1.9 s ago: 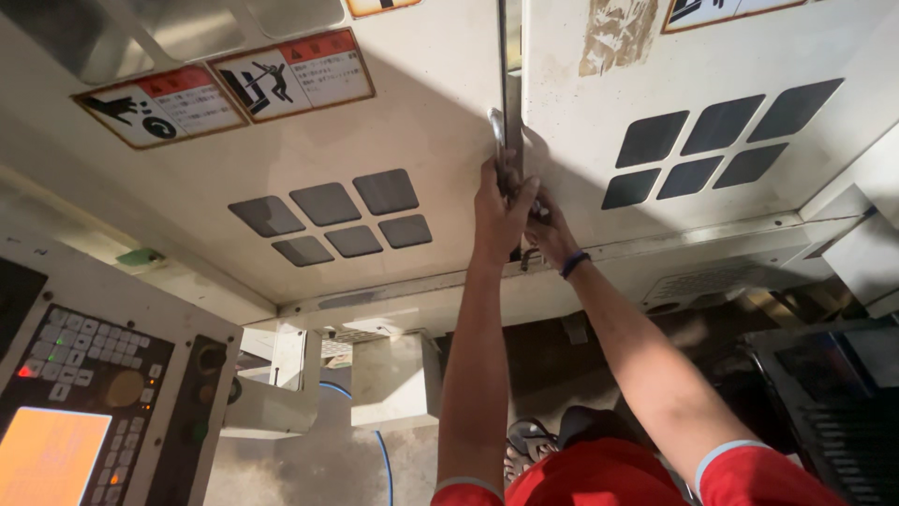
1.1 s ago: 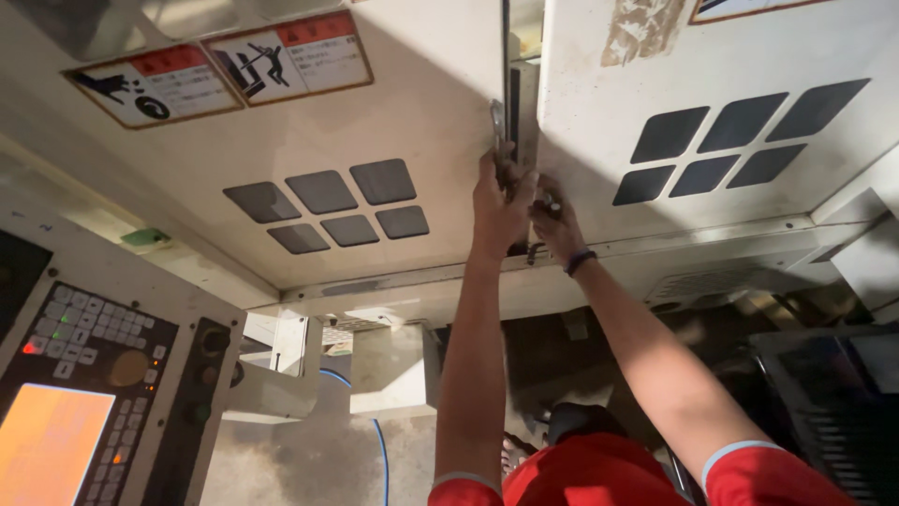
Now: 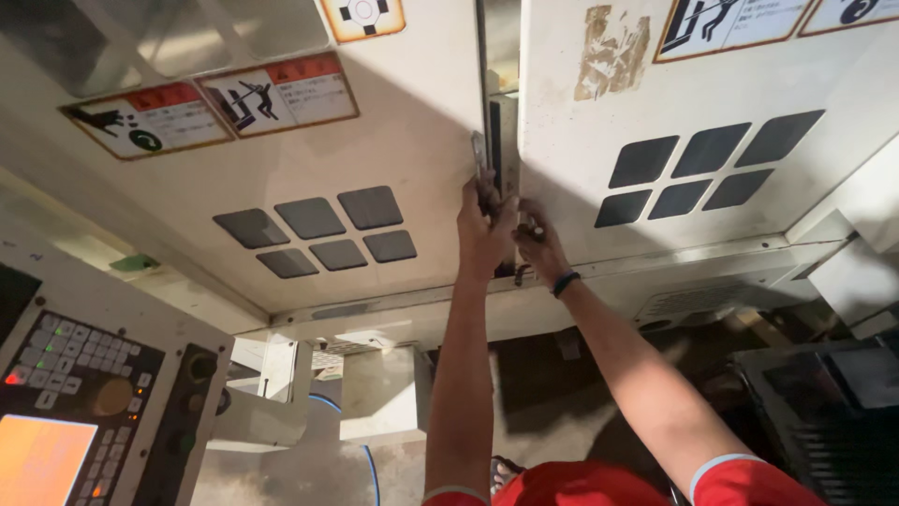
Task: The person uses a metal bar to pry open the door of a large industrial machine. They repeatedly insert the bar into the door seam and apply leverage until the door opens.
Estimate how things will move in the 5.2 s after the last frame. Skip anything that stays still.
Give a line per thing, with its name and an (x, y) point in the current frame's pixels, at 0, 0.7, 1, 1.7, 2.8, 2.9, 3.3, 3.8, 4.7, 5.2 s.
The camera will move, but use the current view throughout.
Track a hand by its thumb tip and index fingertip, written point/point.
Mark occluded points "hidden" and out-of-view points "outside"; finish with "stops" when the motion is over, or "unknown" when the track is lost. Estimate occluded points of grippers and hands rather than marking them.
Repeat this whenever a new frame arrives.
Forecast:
cream sliding machine door with windows: (288, 155) (290, 159) (291, 160) (281, 162) (314, 154) (307, 159) (269, 153) (271, 157) (276, 159) (279, 151)
cream sliding machine door with torn sticker: (709, 86) (708, 83) (704, 88) (704, 81) (698, 69) (694, 67) (700, 78) (694, 72) (713, 60) (714, 75)
bunch of metal bar tools and hex keys: (528, 239) (529, 240) (532, 241) (527, 242) (545, 231) (543, 230) (530, 233) (533, 233) (544, 230) (543, 239)
left hand: (511, 200)/(491, 173) (512, 199)/(488, 171) (514, 202)/(487, 176) (506, 200)/(482, 174) (522, 181)/(494, 165) (517, 180)/(488, 165) (488, 193)/(466, 169) (490, 198)/(473, 174) (498, 185)/(482, 179) (501, 186)/(485, 181)
right hand: (514, 235)/(516, 209) (515, 235)/(519, 208) (520, 235)/(521, 211) (513, 239)/(516, 210) (532, 231)/(527, 203) (530, 232)/(523, 207) (517, 229)/(517, 203) (520, 231)/(523, 201) (534, 234)/(527, 202) (534, 239)/(532, 201)

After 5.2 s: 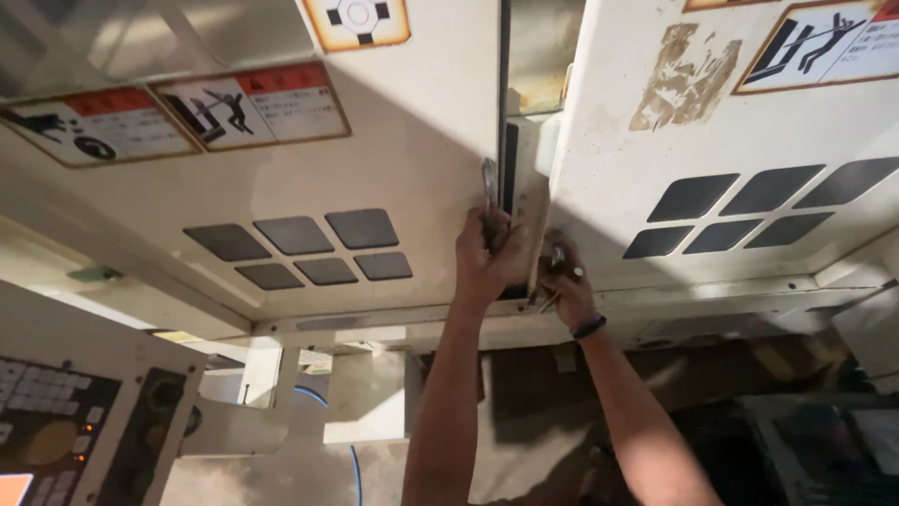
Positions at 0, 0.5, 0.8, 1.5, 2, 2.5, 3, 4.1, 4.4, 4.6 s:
cream sliding machine door with windows: (268, 171) (272, 174) (270, 177) (269, 179) (268, 182) (268, 184) (285, 192) (306, 179) (302, 176) (299, 177)
cream sliding machine door with torn sticker: (787, 124) (786, 120) (785, 120) (814, 121) (825, 122) (817, 128) (761, 123) (757, 132) (767, 127) (775, 126)
bunch of metal bar tools and hex keys: (559, 280) (557, 286) (560, 286) (578, 292) (582, 295) (569, 296) (541, 294) (536, 304) (543, 300) (546, 299)
left hand: (521, 230)/(503, 221) (521, 229)/(504, 219) (518, 229)/(500, 219) (515, 232)/(497, 223) (514, 234)/(496, 225) (515, 232)/(497, 228) (535, 234)/(514, 226) (557, 225)/(531, 224) (551, 224)/(522, 236) (548, 224)/(519, 238)
right hand: (550, 279)/(552, 235) (548, 286)/(557, 230) (549, 286)/(562, 230) (567, 289)/(584, 234) (572, 287)/(594, 235) (551, 287)/(583, 235) (528, 292)/(553, 240) (531, 294)/(526, 283) (534, 292)/(532, 280) (541, 291)/(538, 277)

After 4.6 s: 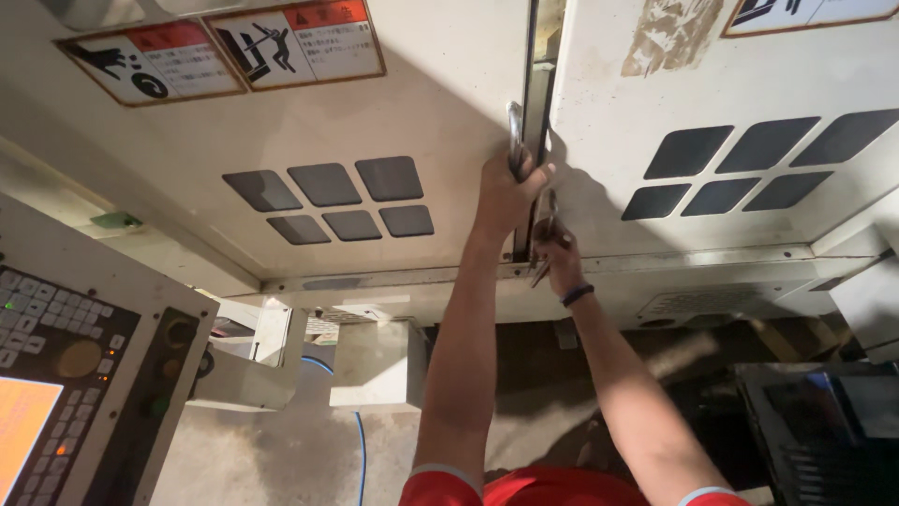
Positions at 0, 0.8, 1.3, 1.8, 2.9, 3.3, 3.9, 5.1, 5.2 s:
cream sliding machine door with torn sticker: (777, 72) (793, 68) (792, 63) (789, 68) (785, 70) (786, 72) (786, 73) (799, 74) (805, 74)

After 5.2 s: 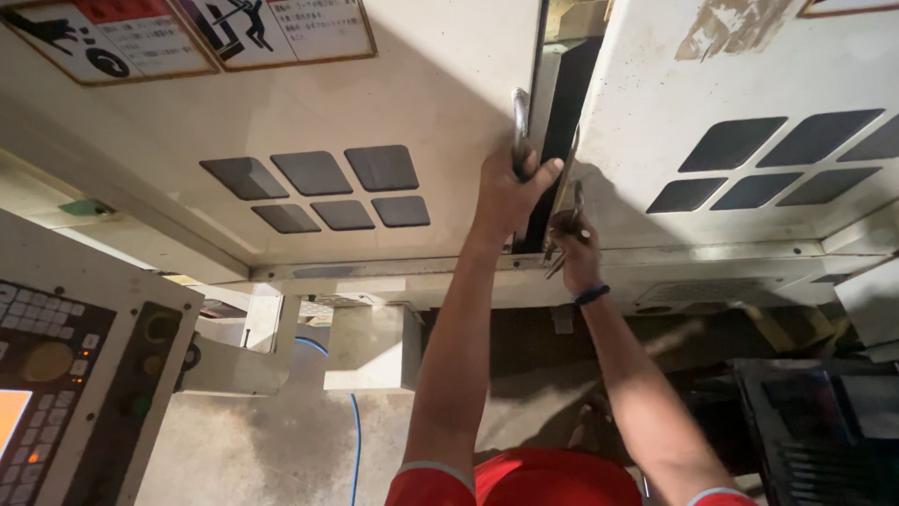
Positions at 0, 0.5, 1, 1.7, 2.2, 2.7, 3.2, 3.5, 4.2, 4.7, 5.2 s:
cream sliding machine door with windows: (294, 103) (287, 107) (294, 103) (246, 144) (239, 156) (241, 142) (230, 144) (241, 153) (249, 142) (257, 132) (253, 129)
cream sliding machine door with torn sticker: (837, 60) (816, 60) (805, 59) (617, 91) hidden hidden hidden (559, 197) (596, 113) (717, 71) (735, 66)
bunch of metal bar tools and hex keys: (566, 243) (548, 244) (542, 247) (528, 245) (492, 263) (499, 260) (512, 264) (521, 259) (528, 243) (524, 255) (524, 255)
left hand: (556, 161)/(527, 175) (553, 160)/(526, 171) (566, 163)/(535, 176) (534, 170)/(516, 159) (507, 197)/(490, 167) (513, 189)/(501, 175) (524, 186)/(506, 188) (525, 180)/(508, 189) (530, 163)/(513, 159) (543, 173)/(522, 174) (543, 174)/(518, 177)
right hand: (557, 231)/(557, 218) (537, 240)/(538, 225) (526, 241)/(529, 222) (520, 242)/(515, 232) (480, 242)/(475, 228) (479, 249)/(477, 222) (503, 258)/(501, 219) (507, 247)/(511, 219) (512, 232)/(513, 210) (512, 254)/(511, 210) (511, 250)/(512, 218)

